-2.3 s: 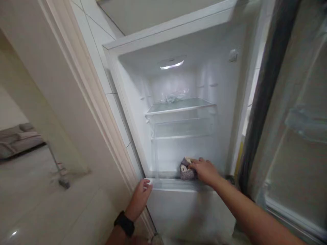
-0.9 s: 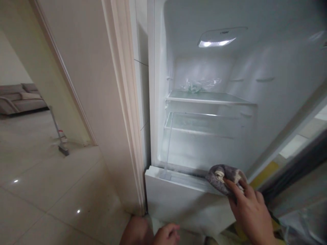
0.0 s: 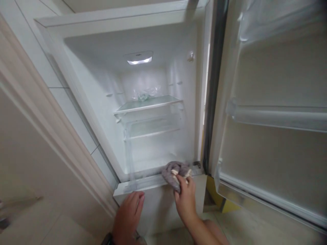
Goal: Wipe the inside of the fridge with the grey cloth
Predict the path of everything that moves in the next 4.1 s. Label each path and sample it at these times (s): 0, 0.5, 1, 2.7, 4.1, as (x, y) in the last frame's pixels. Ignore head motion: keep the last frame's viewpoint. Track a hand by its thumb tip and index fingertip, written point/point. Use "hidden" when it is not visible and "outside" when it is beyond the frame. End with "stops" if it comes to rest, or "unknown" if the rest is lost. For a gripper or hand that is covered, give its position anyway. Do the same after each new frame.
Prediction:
grey cloth: (175, 174) (193, 180) (187, 177) (110, 131) (164, 180)
left hand: (142, 198)/(145, 197) (138, 190)/(137, 181) (135, 189)/(137, 182) (135, 190)/(137, 184) (131, 188)/(135, 186)
right hand: (181, 189)/(178, 175) (191, 188)/(193, 178) (188, 185)/(188, 173) (108, 129)/(113, 128) (171, 189)/(168, 174)

